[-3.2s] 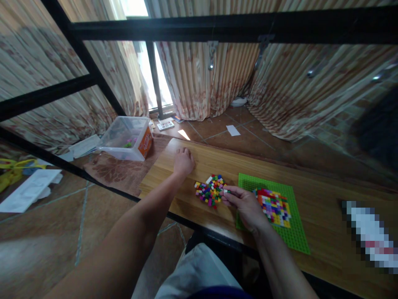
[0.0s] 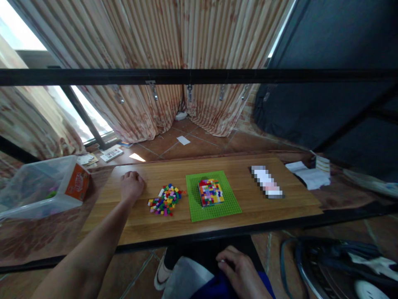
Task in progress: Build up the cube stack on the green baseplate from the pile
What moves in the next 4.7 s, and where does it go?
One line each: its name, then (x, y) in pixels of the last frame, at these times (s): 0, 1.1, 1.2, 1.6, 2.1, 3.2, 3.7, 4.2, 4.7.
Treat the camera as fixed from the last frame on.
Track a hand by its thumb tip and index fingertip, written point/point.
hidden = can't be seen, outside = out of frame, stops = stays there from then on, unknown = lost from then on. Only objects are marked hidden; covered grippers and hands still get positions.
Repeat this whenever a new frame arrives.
small white brick: (222, 261) (226, 212) (226, 210) (223, 204) (214, 197) (219, 195) (215, 196) hidden hidden
right hand: (222, 265)/(216, 267) (228, 212)/(226, 210) (228, 210)/(225, 208) (225, 203)/(222, 202) (215, 194)/(214, 196) (219, 195)/(219, 194) (216, 195)/(217, 196) (213, 195)/(215, 196) (187, 195)/(183, 195)

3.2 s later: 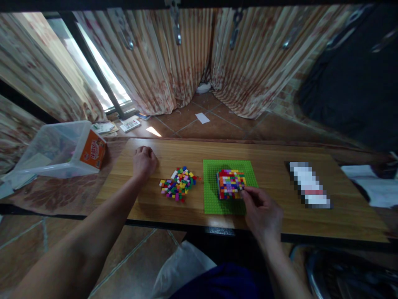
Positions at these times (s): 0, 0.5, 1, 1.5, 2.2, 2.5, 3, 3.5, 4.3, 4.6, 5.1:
small orange brick: (199, 179) (199, 179) (199, 179) (198, 179) (221, 203) (236, 204) (246, 198) (243, 195) stops
right hand: (244, 191)/(243, 189) (239, 189)/(239, 190) (237, 190)/(237, 191) (202, 181)/(198, 180) (224, 209)/(217, 203) (240, 208)/(234, 205) (249, 202)/(245, 201) (247, 200)/(242, 195) stops

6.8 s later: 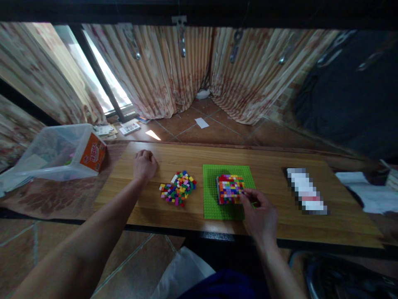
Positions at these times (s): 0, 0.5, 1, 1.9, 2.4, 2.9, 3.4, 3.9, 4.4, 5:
small dark red brick: hidden hidden hidden (200, 217) (249, 202) (241, 196) stops
right hand: (242, 193)/(243, 191) (242, 193)/(242, 193) (233, 204)/(231, 201) (202, 218)/(199, 216) (253, 202)/(247, 197) (244, 196)/(241, 195) (246, 197)/(244, 196) (243, 194)/(244, 195) stops

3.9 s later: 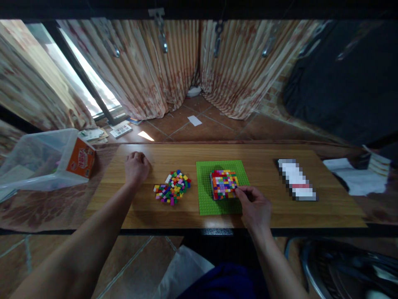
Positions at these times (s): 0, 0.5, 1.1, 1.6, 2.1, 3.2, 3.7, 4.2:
right hand: (237, 188)/(238, 189) (237, 189)/(237, 189) (236, 189)/(237, 189) (235, 188)/(238, 189) (234, 189)/(238, 188) (171, 206)/(171, 203) (180, 206)/(179, 203) (180, 200)/(179, 200)

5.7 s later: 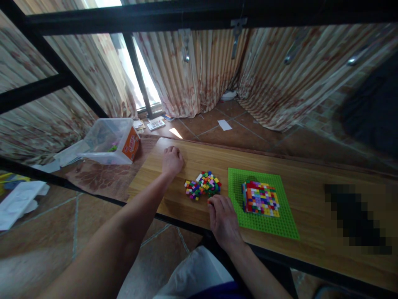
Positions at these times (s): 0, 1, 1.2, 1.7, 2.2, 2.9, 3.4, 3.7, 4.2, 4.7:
small magenta brick: hidden (217, 204) hidden hidden hidden (254, 228) (285, 215) (279, 207) (277, 210) (276, 209)
right hand: (211, 204)/(206, 205) (216, 207)/(212, 196) (214, 207)/(210, 203) (214, 206)/(210, 206) (211, 202)/(208, 195) (260, 228)/(252, 223) (291, 218)/(287, 215) (284, 213)/(280, 209) (282, 215)/(278, 211) (280, 208)/(277, 207)

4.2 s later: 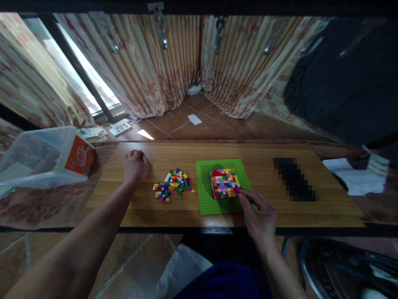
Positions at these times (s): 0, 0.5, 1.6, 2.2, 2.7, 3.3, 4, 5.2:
small yellow brick: (193, 190) (193, 190) (193, 190) (193, 190) (192, 192) (201, 210) (241, 189) (239, 187)
right hand: (242, 195)/(239, 193) (240, 189)/(239, 189) (236, 189)/(239, 190) (212, 205)/(209, 201) (193, 194)/(190, 190) (202, 211)/(198, 210) (241, 189)/(242, 187) (238, 187)/(242, 184)

